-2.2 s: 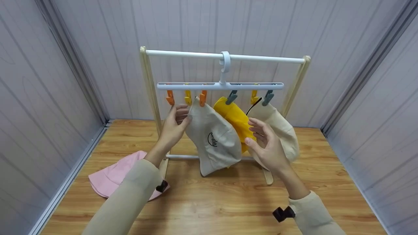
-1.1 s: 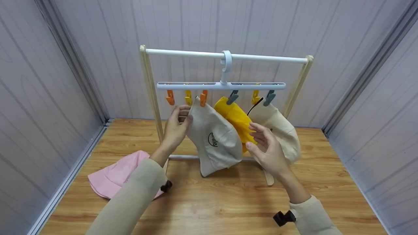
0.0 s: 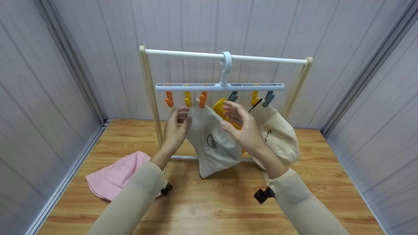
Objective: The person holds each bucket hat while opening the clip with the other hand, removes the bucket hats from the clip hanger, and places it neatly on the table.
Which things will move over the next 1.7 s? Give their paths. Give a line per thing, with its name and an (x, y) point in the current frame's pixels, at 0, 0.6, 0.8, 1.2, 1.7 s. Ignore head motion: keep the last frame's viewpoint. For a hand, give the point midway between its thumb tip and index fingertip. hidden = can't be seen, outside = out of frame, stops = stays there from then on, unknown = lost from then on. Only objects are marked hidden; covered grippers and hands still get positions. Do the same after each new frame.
right hand: (221, 111) (209, 101) (205, 99) (199, 95) (198, 93)

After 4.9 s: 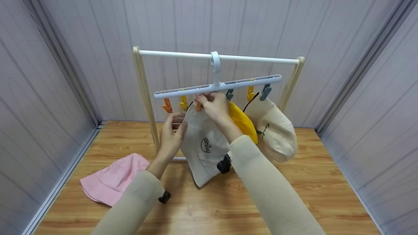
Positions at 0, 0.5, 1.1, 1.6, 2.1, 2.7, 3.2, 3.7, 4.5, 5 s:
grey Smile bucket hat: (204, 145) (204, 146) (204, 149) (203, 152) stops
left hand: (184, 118) (183, 119) (182, 122) (182, 124) (181, 126) stops

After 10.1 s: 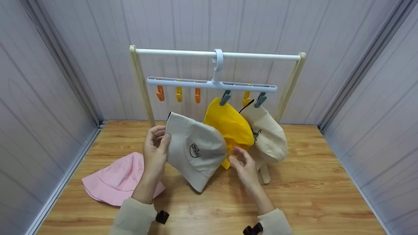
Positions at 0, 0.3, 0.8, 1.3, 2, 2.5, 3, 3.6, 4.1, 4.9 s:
grey Smile bucket hat: (195, 150) (195, 151) (195, 151) (194, 152) (194, 154) (192, 156) (189, 161) (186, 165) (183, 168) (181, 173)
left hand: (166, 130) (165, 131) (164, 131) (162, 133) (158, 137) (152, 144) (147, 153) (144, 162) (142, 169) (141, 176)
right hand: (230, 151) (224, 159) (216, 165) (214, 168) (218, 165) (221, 163) (220, 163) (217, 161) (214, 163) (210, 161)

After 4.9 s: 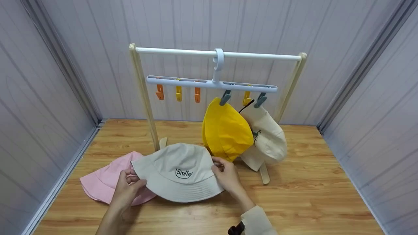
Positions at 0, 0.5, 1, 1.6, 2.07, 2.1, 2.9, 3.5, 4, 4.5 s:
left hand: (140, 175) (138, 178) (139, 180) (140, 183) stops
right hand: (209, 161) (207, 160) (205, 161) (206, 162) (205, 166) stops

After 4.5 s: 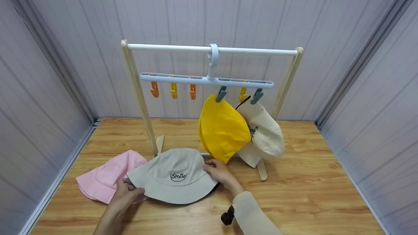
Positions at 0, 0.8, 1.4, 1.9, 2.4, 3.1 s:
left hand: (136, 184) (135, 183) (135, 164) (162, 139) (183, 121) (203, 109)
right hand: (202, 164) (209, 170) (223, 157) (231, 136) (237, 118) (236, 109)

